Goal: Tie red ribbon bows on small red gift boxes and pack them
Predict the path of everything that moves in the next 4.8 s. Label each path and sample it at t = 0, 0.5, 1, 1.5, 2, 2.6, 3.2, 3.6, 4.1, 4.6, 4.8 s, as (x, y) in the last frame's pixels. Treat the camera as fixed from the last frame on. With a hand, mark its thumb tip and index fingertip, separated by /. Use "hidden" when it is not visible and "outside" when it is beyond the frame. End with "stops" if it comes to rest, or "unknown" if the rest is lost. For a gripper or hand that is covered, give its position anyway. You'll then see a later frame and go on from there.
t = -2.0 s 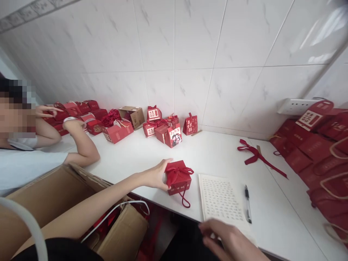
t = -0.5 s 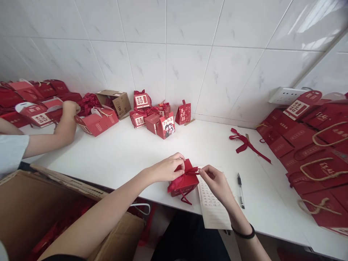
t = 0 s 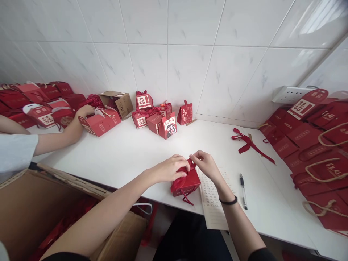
small red gift box with ribbon bow: (185, 180) (186, 179) (186, 181) (187, 180) (186, 180) (189, 181) (190, 182) (190, 184) stops
left hand: (185, 175)/(189, 175) (187, 172)/(191, 172) (187, 173)/(185, 175) (187, 174)/(185, 176) (187, 172)/(184, 174) (188, 177)/(188, 177) (189, 178)/(187, 178) (190, 180)/(188, 180) stops
right hand: (189, 154)/(192, 161) (195, 168)/(200, 176) (198, 178)/(199, 186) (201, 181)/(203, 190) (211, 193)/(213, 198) (175, 194)/(163, 197) (176, 195)/(170, 215) (175, 202)/(181, 225) (174, 220)/(187, 231) (216, 169)/(219, 185) (201, 170)/(207, 182)

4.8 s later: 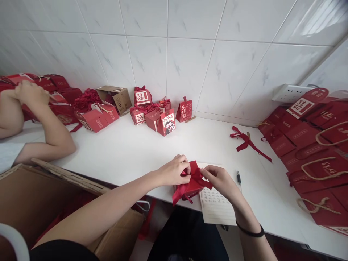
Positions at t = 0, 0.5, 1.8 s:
clear pen with black grip: (239, 180) (239, 180) (248, 190)
left hand: (189, 177)/(186, 176) (189, 174)/(185, 172) (189, 174)/(190, 154)
right hand: (199, 167)/(204, 179) (201, 167)/(199, 162) (236, 175)/(234, 178)

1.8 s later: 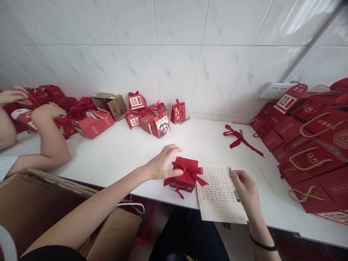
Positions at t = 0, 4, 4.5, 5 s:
small red gift box with ribbon bow: (184, 175) outside hidden hidden
clear pen with black grip: (234, 184) hidden hidden (261, 202)
left hand: (181, 173)/(182, 154) outside unknown

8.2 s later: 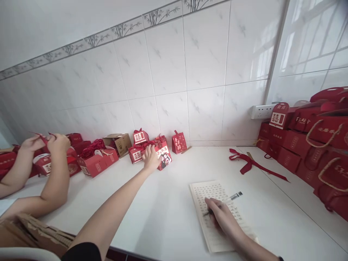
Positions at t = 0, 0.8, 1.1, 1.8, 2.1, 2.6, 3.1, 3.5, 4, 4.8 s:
red gift box with cartoon wedding couple: (163, 157) (167, 215) (166, 230) (171, 234) (171, 233) (171, 233) (173, 231) stops
clear pen with black grip: (224, 204) (180, 206) (182, 212) (187, 222) (190, 225) (191, 226) (184, 226) (186, 227) (190, 231) (189, 231)
notepad with handwriting: (219, 214) (199, 238) stops
left hand: (160, 155)/(155, 145) (171, 182)/(167, 164) (160, 183)/(156, 172) (163, 202)/(171, 190) (166, 200)/(166, 188) (162, 206)/(173, 207) (162, 208)/(174, 197) (163, 208)/(175, 198) (166, 211)/(175, 202) (164, 209)/(161, 197)
right hand: (202, 195)/(209, 209) (166, 195)/(169, 187) (172, 196)/(171, 199) (174, 203)/(177, 206) (181, 200)/(176, 209) (183, 199)/(181, 208) (173, 199)/(181, 206) (173, 201)/(182, 207) (185, 204)/(184, 209) (181, 204)/(180, 211)

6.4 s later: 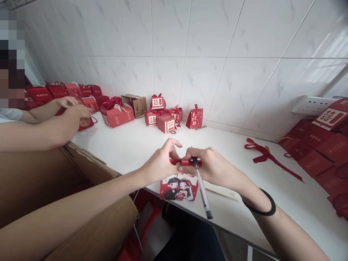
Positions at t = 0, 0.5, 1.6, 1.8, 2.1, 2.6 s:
clear pen with black grip: (202, 187) (206, 188) (213, 173) (209, 171) (202, 185) (199, 184)
left hand: (184, 168)/(180, 149) (185, 169)/(180, 152) (179, 167)/(181, 153) (179, 166)/(181, 152) (179, 166)/(178, 162) (179, 165)/(179, 164)
right hand: (181, 168)/(188, 167) (181, 167)/(193, 170) (183, 161)/(192, 167) (182, 158)/(188, 165) (192, 168)/(187, 169) (189, 165)/(182, 162)

